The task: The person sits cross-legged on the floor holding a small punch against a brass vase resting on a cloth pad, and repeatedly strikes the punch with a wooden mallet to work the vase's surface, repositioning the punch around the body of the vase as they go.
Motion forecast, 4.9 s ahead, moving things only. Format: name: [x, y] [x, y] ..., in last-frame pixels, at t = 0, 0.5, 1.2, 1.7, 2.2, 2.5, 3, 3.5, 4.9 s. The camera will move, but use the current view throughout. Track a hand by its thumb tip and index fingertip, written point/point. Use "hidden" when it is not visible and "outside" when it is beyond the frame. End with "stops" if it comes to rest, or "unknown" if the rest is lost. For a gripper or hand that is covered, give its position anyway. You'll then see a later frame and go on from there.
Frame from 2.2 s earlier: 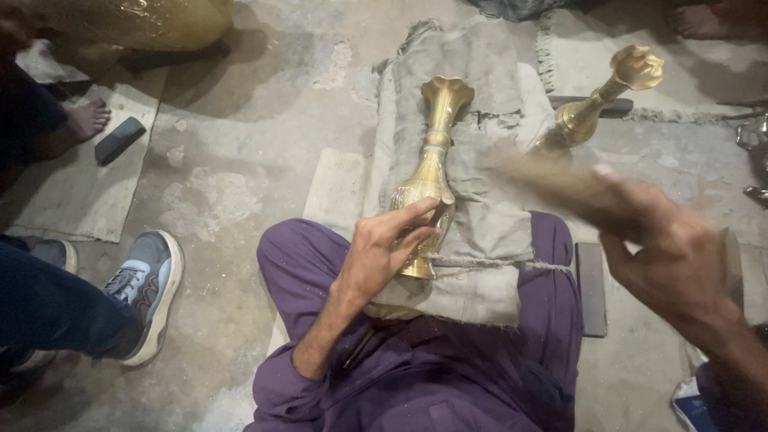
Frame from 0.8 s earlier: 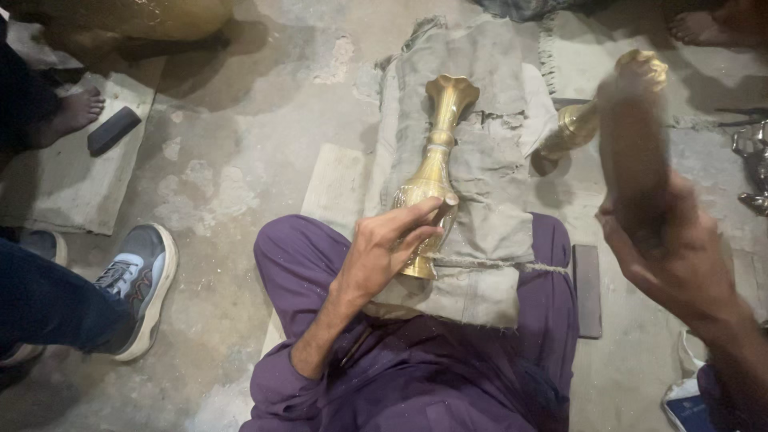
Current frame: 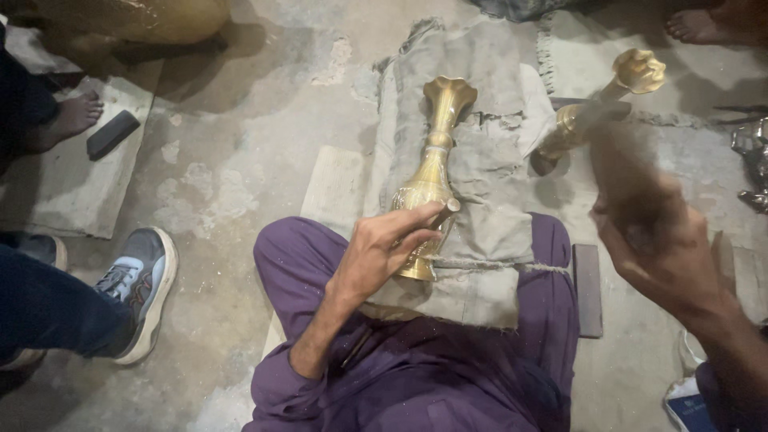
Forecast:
flat wooden mallet: [626, 174] [619, 178] [583, 206] [581, 203] [575, 193] [572, 201] [583, 187] [592, 188] [572, 214]
small metal punch: [443, 216] [445, 216] [445, 216] [436, 215] [434, 219] [434, 216] [433, 217] [431, 223] [430, 226]
left hand: [436, 239]/[440, 203] [434, 239]/[443, 203] [435, 239]/[445, 204] [425, 236]/[433, 199] [428, 239]/[430, 204] [426, 236]/[428, 201] [429, 237]/[431, 201] [430, 241]/[429, 208] [425, 243]/[427, 212]
right hand: [601, 222]/[602, 178] [603, 223]/[601, 180] [611, 217]/[590, 180] [604, 215]/[579, 176] [603, 216]/[586, 162] [601, 211]/[566, 178] [602, 216]/[589, 171] [603, 221]/[598, 170] [598, 220]/[570, 191]

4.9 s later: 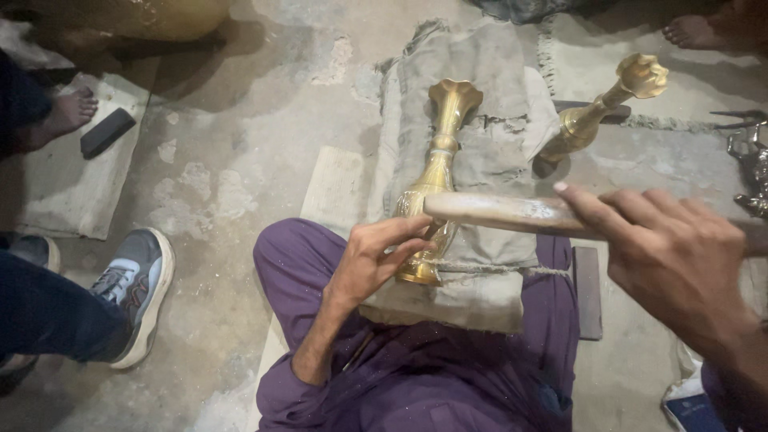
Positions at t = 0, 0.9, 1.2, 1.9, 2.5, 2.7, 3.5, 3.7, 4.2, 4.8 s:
flat wooden mallet: [576, 218] [579, 226] [588, 226] [479, 399] [465, 392] [465, 392] [465, 392] [465, 392] [465, 392] [481, 385]
small metal punch: [432, 229] [439, 229] [442, 227] [296, 220] [330, 235] [331, 240] [349, 222] [363, 215] [352, 210] [394, 211]
engraved brass vase: [437, 181] [437, 181] [437, 181] [437, 181] [420, 194] [422, 194] [439, 192] [445, 190] stops
grey cloth pad tied with rope: [460, 185] [460, 185] [460, 185] [460, 185] [445, 193] [446, 195] [469, 183] stops
left hand: [426, 246]/[429, 215] [437, 248]/[443, 215] [436, 246]/[445, 212] [319, 229]/[295, 207] [332, 230]/[345, 241] [331, 232]/[347, 243] [354, 228]/[369, 233] [366, 221]/[380, 227] [355, 211]/[361, 202] [404, 230]/[403, 188]
right hand: [600, 224]/[573, 195] [595, 239]/[589, 189] [604, 240]/[586, 197] [512, 401]/[458, 369] [467, 330]/[464, 328] [468, 313]/[479, 295] [449, 308]/[412, 284] [444, 302]/[408, 279] [477, 376]/[473, 340] [502, 421]/[511, 374]

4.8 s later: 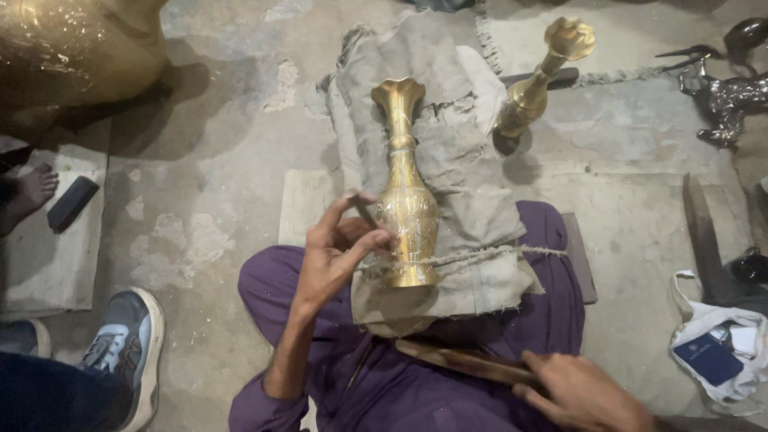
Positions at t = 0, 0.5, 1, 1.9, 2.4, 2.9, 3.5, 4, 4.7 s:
flat wooden mallet: [492, 368] [612, 262] [542, 214] [569, 212] [586, 207] [597, 200] [554, 222] [552, 218] [587, 184]
small metal punch: [368, 217] [404, 212] [432, 225] stops
left hand: [382, 234]/[372, 193] [407, 233]/[398, 184] [421, 245]/[436, 210] [426, 250]/[436, 217] [424, 247]/[435, 214] stops
right hand: [524, 398]/[524, 350] [561, 322]/[564, 292] [537, 269]/[551, 233] [580, 251]/[574, 204] [579, 243]/[581, 200] [579, 237]/[585, 199] [587, 240]/[582, 201] [586, 234]/[580, 192] [580, 224]/[580, 176]

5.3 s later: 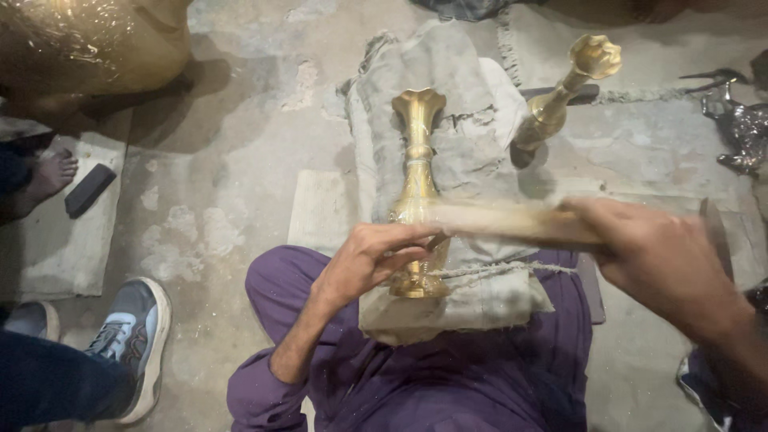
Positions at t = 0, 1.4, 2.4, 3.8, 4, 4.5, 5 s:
flat wooden mallet: [558, 227] [559, 211] [583, 197] [574, 216] [595, 199] [585, 212] [585, 214]
small metal punch: [433, 242] [431, 237] [440, 232] [443, 234] stops
right hand: [585, 237]/[584, 209] [575, 246]/[573, 186] [600, 227]/[603, 169] [611, 228]/[589, 180] [610, 231]/[588, 187] [611, 235]/[595, 187] [616, 229]/[595, 185]

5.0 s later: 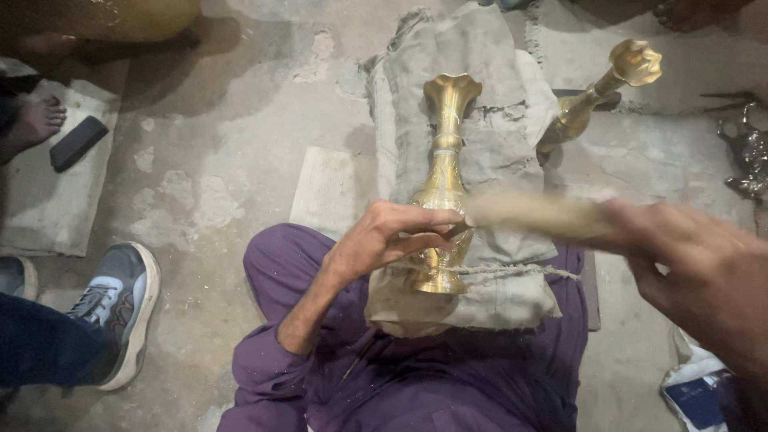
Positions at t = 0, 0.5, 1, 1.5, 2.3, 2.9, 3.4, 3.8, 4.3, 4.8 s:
flat wooden mallet: [600, 224] [593, 221] [592, 215] [592, 212] [596, 211] [609, 203] [598, 208] [557, 229] [491, 284] [622, 224]
small metal punch: [457, 229] [457, 227] [455, 226] [453, 225] [451, 225] [449, 224] [445, 222] [375, 211] [377, 215] [398, 225]
left hand: [442, 248]/[458, 216] [442, 247]/[458, 216] [438, 243]/[455, 210] [437, 244]/[454, 212] [433, 244]/[451, 212] [431, 241]/[448, 208] [432, 239]/[447, 206] [392, 224]/[376, 194] [396, 223]/[369, 199] [416, 235]/[391, 208]
right hand: [629, 243]/[616, 197] [633, 240]/[610, 190] [627, 236]/[602, 188] [631, 230]/[599, 184] [634, 221]/[604, 183] [626, 219]/[613, 173] [632, 214]/[596, 172] [571, 280]/[565, 219] [491, 337]/[473, 259] [537, 274]/[548, 244]

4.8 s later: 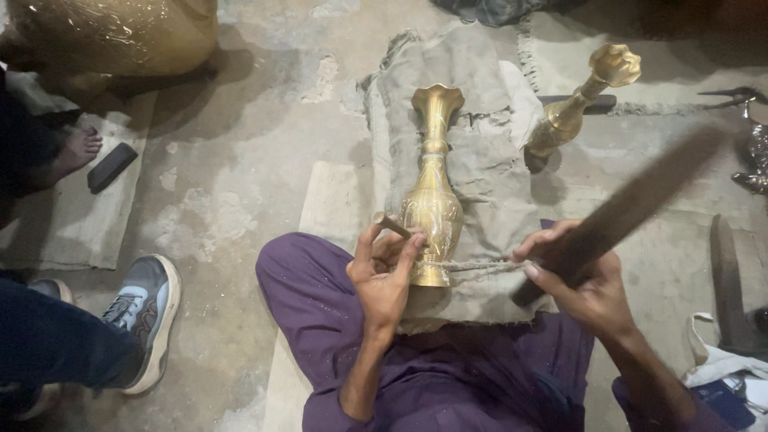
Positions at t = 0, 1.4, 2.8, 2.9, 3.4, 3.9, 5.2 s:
flat wooden mallet: [614, 218] [553, 203] [558, 224] [559, 223] [560, 230] [567, 232] [564, 244]
small metal punch: [398, 229] [404, 243] [401, 253] [401, 258] [401, 260] [403, 264] [401, 278]
left hand: [416, 238]/[391, 213] [420, 239]/[402, 219] [421, 249]/[402, 230] [421, 249]/[409, 236] [419, 252]/[407, 239] [423, 252]/[411, 241] [420, 263]/[411, 255]
right hand: [535, 271]/[544, 242] [588, 204]/[520, 183] [591, 228]/[539, 192] [602, 234]/[534, 197] [606, 234]/[542, 198] [603, 242]/[548, 204] [604, 254]/[573, 197]

